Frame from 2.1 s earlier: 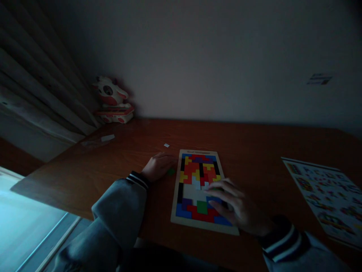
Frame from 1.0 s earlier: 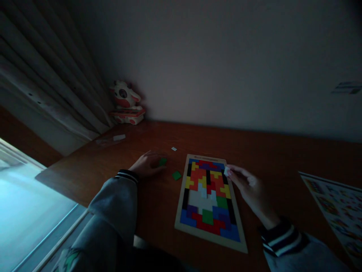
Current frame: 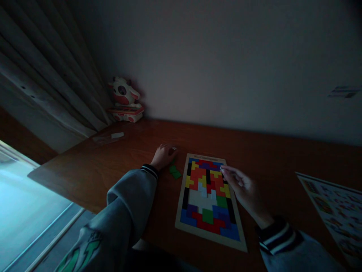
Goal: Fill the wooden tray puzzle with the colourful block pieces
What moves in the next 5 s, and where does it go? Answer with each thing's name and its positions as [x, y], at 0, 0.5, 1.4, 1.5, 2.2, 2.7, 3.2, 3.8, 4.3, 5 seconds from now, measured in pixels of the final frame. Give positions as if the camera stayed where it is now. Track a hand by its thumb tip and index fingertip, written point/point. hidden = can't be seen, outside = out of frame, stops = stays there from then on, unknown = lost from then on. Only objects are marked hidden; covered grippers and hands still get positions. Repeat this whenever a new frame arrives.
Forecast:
green square block: [176, 175] [176, 175] hidden hidden hidden [175, 182] stops
small white block: [223, 170] [222, 171] [225, 169] [230, 168] [234, 167] [236, 168] [235, 168] [234, 169] [225, 172] [224, 172]
left hand: [178, 151]/[177, 147] [183, 155]/[183, 150] [178, 176]/[181, 162] [175, 177]/[178, 164] [177, 181]/[183, 175] [174, 178]/[181, 176] [196, 214]/[198, 204] [178, 175]/[182, 170] [173, 170]/[175, 163] [176, 159]/[174, 160]
right hand: [225, 173]/[221, 168] [222, 176]/[222, 168] [227, 170]/[227, 164] [232, 168]/[232, 163] [237, 168]/[239, 163] [238, 167]/[241, 163] [236, 167]/[239, 163] [236, 167]/[239, 164] [228, 171]/[227, 166] [228, 171]/[226, 167]

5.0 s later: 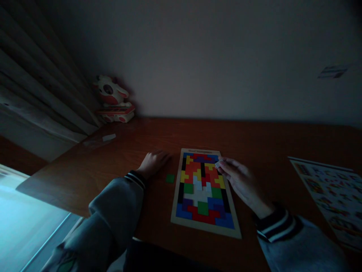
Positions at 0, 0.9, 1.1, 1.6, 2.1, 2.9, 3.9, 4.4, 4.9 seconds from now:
small white block: [218, 165] [219, 162] [218, 162] [218, 162] [219, 162] [219, 163] [214, 185] [209, 177] [209, 177]
left hand: [170, 156]/[168, 158] [200, 198]/[203, 195] [203, 207]/[203, 200] [201, 212]/[205, 203] [196, 205]/[201, 198] [196, 203]/[201, 194] [190, 202]/[198, 175] [196, 205]/[201, 190] [196, 203]/[200, 192]
right hand: [221, 163]/[220, 160] [222, 161]/[222, 158] [223, 161]/[222, 159] [223, 161]/[223, 159] [224, 161]/[223, 160] [223, 161]/[223, 159] [209, 193]/[193, 189] [210, 177]/[206, 172] [210, 176]/[206, 171]

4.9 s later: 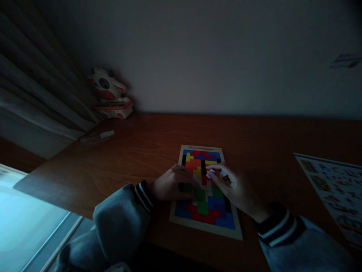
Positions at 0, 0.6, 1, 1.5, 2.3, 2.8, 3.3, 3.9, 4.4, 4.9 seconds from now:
green square block: [200, 194] [197, 178] [189, 160] [188, 159] [187, 157] [179, 149] [181, 150] [181, 150] [185, 155] [200, 170]
small white block: [210, 175] [202, 186] [195, 195] [194, 202] stops
small white block: hidden [228, 181] [215, 190] hidden hidden hidden hidden hidden hidden hidden
left hand: [197, 201]/[201, 190] [195, 183]/[195, 178] [189, 164]/[186, 161] [188, 163]/[186, 161] [187, 162]/[185, 159] [179, 153]/[179, 151] [180, 154]/[180, 153] [179, 154]/[180, 153] [185, 159]/[184, 157] [191, 175]/[192, 169]
right hand: [211, 174]/[207, 169] [209, 177]/[208, 175] [196, 196]/[197, 191] [194, 199]/[190, 196] [206, 184]/[198, 182] [192, 192]/[190, 191] [188, 203]/[179, 196] [192, 207]/[184, 196] [197, 188]/[191, 180] [205, 173]/[202, 170]

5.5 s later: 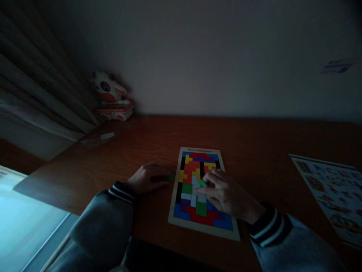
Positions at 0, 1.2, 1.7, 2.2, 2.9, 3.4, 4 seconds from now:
green square block: [171, 178] [188, 158] [191, 161] [193, 164] [191, 160] [194, 165] [192, 167]
green square block: [202, 184] hidden [201, 169] [198, 158] [196, 155] [199, 161] [203, 182]
left hand: [166, 184]/[172, 175] [189, 164]/[187, 157] [197, 177]/[198, 172] [196, 168]/[194, 163] [194, 165]/[192, 160] [196, 169]/[194, 164] [192, 168]/[191, 166]
right hand: [205, 192]/[195, 192] [209, 181]/[203, 177] [206, 173]/[202, 170] [197, 190]/[197, 179] [211, 169]/[208, 167] [209, 178]/[209, 177] [206, 183]/[200, 174]

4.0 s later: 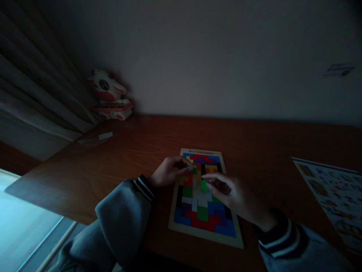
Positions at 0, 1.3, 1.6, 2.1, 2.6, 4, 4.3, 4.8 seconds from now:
green square block: [193, 170] [194, 179] [195, 180] [195, 180] [195, 181] [192, 165] [196, 174] [197, 179]
green square block: [204, 186] [202, 200] stops
left hand: [193, 171]/[192, 169] [195, 180]/[195, 177] [195, 181]/[195, 177] [195, 181]/[194, 178] [196, 182]/[195, 178] [194, 167]/[192, 165] [197, 176]/[196, 171] [199, 186]/[197, 183]
right hand: [207, 187]/[201, 177] [211, 190]/[208, 182] [207, 194]/[205, 186] [210, 192]/[206, 187] [215, 179]/[210, 176] [197, 184]/[194, 182] [208, 173]/[204, 174] [213, 170]/[210, 170]

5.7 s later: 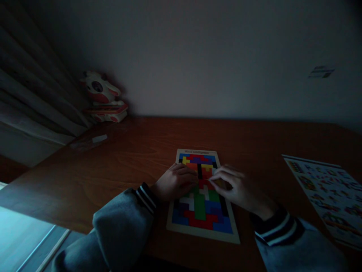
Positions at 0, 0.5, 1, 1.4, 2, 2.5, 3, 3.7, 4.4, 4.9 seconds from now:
green square block: [195, 188] [194, 189] [194, 189] [194, 188] [194, 187] [194, 187] [194, 187] [194, 187] [171, 164] hidden
green square block: [199, 199] [199, 199] [199, 199] [199, 199] [199, 199] [199, 199] [199, 199] [199, 199] [199, 199] [208, 180]
small white block: hidden hidden hidden hidden hidden [224, 165] [232, 164] [232, 167] [232, 170] [232, 170]
small white block: hidden hidden hidden [214, 171] [215, 169] [216, 167] [225, 171] [227, 172] [229, 173] hidden
left hand: [195, 185]/[199, 182] [195, 184]/[197, 182] [194, 184]/[196, 182] [199, 195]/[206, 188] [183, 160]/[186, 158] [180, 156]/[180, 154] [188, 178]/[192, 174] [194, 197]/[195, 184] [173, 168]/[175, 162] [183, 185]/[190, 181]
right hand: [213, 183]/[210, 183] [207, 195]/[205, 193] [205, 196]/[208, 189] [216, 172]/[214, 168] [216, 173]/[213, 167] [219, 167]/[217, 164] [226, 164]/[223, 164] [205, 183]/[205, 174] [199, 210]/[200, 195] [205, 183]/[206, 177]

